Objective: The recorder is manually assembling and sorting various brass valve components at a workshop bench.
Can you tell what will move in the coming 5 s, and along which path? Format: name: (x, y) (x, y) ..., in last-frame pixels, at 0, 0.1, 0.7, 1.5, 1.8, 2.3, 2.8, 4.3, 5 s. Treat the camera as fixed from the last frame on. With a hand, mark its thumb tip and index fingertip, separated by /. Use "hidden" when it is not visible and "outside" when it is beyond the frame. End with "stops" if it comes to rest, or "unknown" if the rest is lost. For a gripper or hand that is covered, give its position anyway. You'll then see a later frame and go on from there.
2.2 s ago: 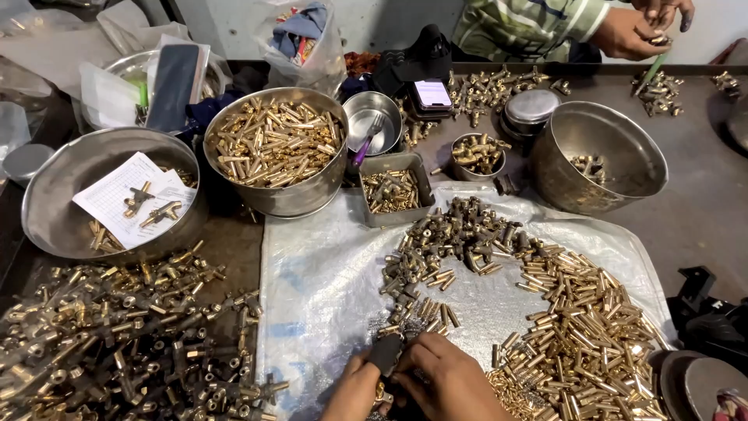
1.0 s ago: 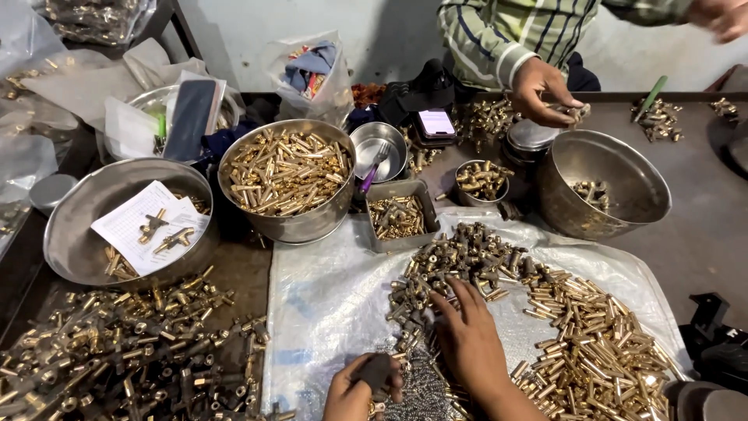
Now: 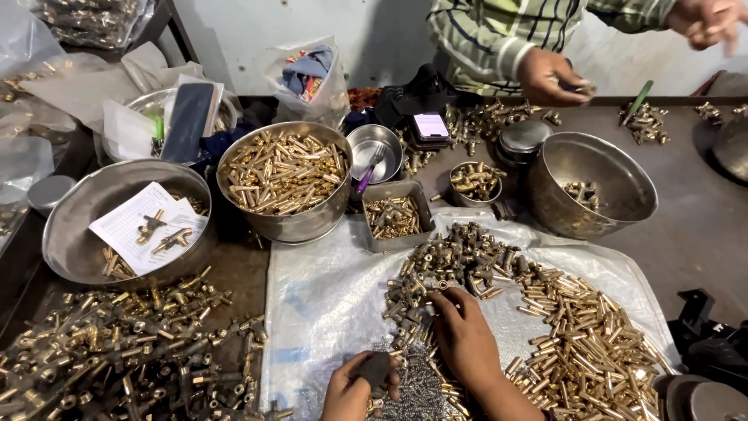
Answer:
bunch of dark brass valve bodies: (378, 398) (379, 396) (379, 389) (380, 378) (380, 374) (381, 368) (379, 369) hidden (398, 395)
left hand: (377, 369)/(390, 357) (377, 369)/(392, 359) (375, 368)/(390, 364) (379, 376)/(394, 371) (382, 372)/(395, 362) (380, 384)/(390, 361) (386, 381)/(387, 360) unknown
right hand: (435, 321)/(434, 293) (437, 321)/(435, 292) (453, 306)/(458, 298) (448, 309)/(450, 297) (404, 360)/(407, 343) (446, 373)/(445, 346) (452, 392)/(447, 366) (423, 405)/(421, 400) (529, 321)/(532, 305)

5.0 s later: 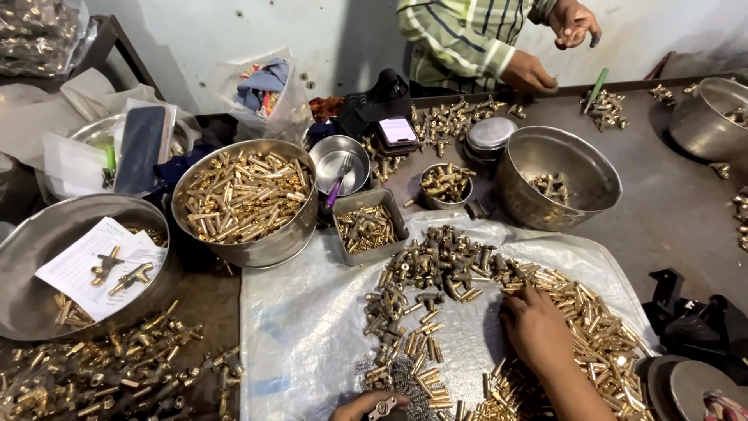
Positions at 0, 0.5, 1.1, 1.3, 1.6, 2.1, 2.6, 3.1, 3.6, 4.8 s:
bunch of dark brass valve bodies: (383, 408) (370, 413) (371, 419) outside (384, 411) (384, 405) (389, 412) (364, 412) stops
small brass spindle tube: hidden (396, 368) (406, 367) (400, 370) (402, 368) (390, 390) hidden hidden hidden hidden
left hand: (391, 414)/(401, 399) (341, 362)/(396, 388) (355, 373)/(385, 378) (366, 381)/(397, 383) (404, 420)/(403, 404) (399, 418)/(395, 395) outside/(404, 417) (371, 388)/(384, 395) (336, 367)/(375, 397) (352, 367)/(377, 392)
right hand: (504, 317)/(506, 300) (409, 367)/(400, 354) (420, 379)/(402, 358) (419, 367)/(406, 350) (414, 378)/(406, 337) (405, 384)/(397, 364) (399, 409)/(392, 396) (481, 378)/(473, 363) (444, 400)/(439, 378) (442, 374)/(441, 358)

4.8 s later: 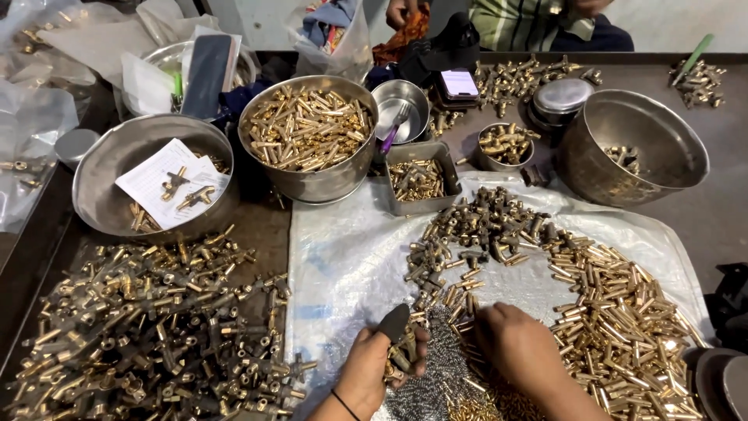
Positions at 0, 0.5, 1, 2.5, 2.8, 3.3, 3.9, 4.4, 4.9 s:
left hand: (397, 312)/(419, 339) (401, 320)/(417, 336) (344, 357)/(349, 342) (495, 246)/(554, 259) (495, 249)/(554, 260) (491, 251)/(545, 258) (483, 231)/(544, 243) (475, 235)/(510, 224) (478, 336)/(448, 271)
right hand: (482, 334)/(483, 320) (429, 356)/(429, 343) (451, 353)/(457, 345) outside/(634, 296) outside/(632, 297) outside/(629, 295) (705, 337)/(568, 288) (533, 336)/(580, 296) (543, 257)/(549, 237)

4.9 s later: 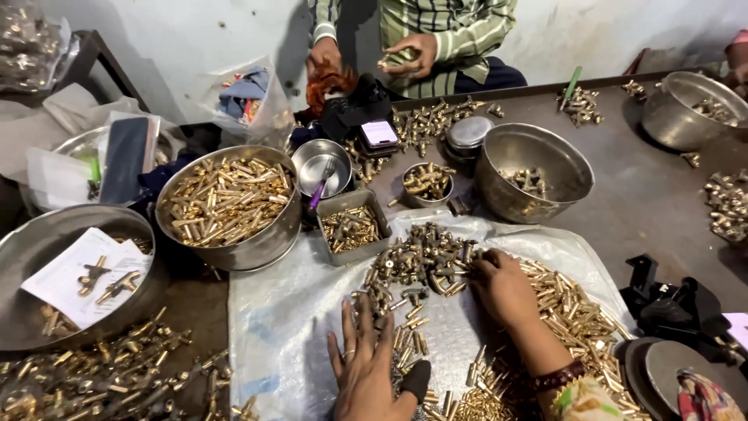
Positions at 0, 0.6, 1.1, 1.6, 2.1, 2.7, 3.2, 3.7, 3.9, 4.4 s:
dark brass valve body: hidden hidden (407, 359) (400, 382) (423, 391) (405, 386) (403, 389) (419, 393) (422, 399) (399, 385)
left hand: (418, 374)/(384, 312) (427, 406)/(421, 376) (414, 386)/(402, 350) (427, 396)/(429, 380) (425, 420)/(435, 393) (415, 414)/(418, 379) (416, 408)/(417, 386) (423, 410)/(425, 382) (430, 414)/(430, 376) (415, 392)/(419, 371)
right hand: (473, 280)/(475, 260) (482, 293)/(477, 266) (447, 334)/(448, 315) (492, 368)/(491, 349) (455, 362)/(455, 351) (446, 386)/(436, 370) (438, 396)/(430, 377) (451, 384)/(447, 370) (437, 399)/(437, 389) (521, 302)/(536, 276)

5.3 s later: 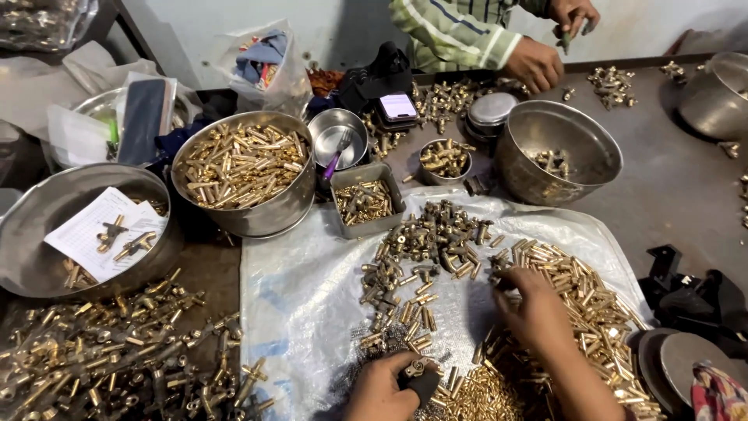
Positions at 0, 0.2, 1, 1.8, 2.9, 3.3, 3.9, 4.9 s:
dark brass valve body: (415, 368) (422, 369) (421, 402) (328, 288) (449, 322) (436, 368) (430, 374) (417, 398)
small brass spindle tube: (496, 281) (438, 357) hidden hidden hidden hidden hidden hidden
left hand: (430, 380)/(430, 369) (420, 387)/(424, 358) (428, 381)/(425, 380) (292, 283)/(332, 275) (435, 293)/(462, 317) (418, 333)/(437, 360) (423, 345)/(425, 355) (415, 360)/(433, 377)
right hand: (496, 301)/(492, 281) (452, 355)/(445, 344) (444, 390)/(437, 371) (471, 380)/(473, 363) (485, 349)/(480, 343) (459, 368)/(458, 356) (451, 378)/(453, 367) (490, 267)/(503, 261)

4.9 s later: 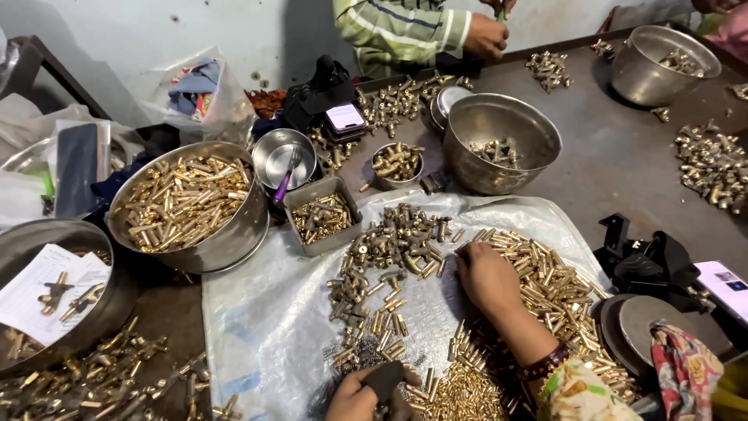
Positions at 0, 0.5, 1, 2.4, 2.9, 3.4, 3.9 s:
dark brass valve body: (397, 403) (381, 400) (374, 378) (375, 371) (381, 384) (390, 394) (375, 407)
small brass spindle tube: hidden hidden hidden hidden (404, 359) (389, 387) hidden
left hand: (391, 366)/(412, 380) (390, 377)/(390, 361) (397, 386)/(395, 370) (393, 380)/(394, 361) (397, 395)/(394, 371) (408, 410)/(411, 389) (377, 375)/(392, 385)
right hand: (456, 261)/(468, 253) (425, 348)/(418, 333) (428, 368)/(430, 354) (432, 333)/(420, 327) (419, 360)/(412, 353) (400, 384)/(392, 373) (463, 366)/(448, 351)

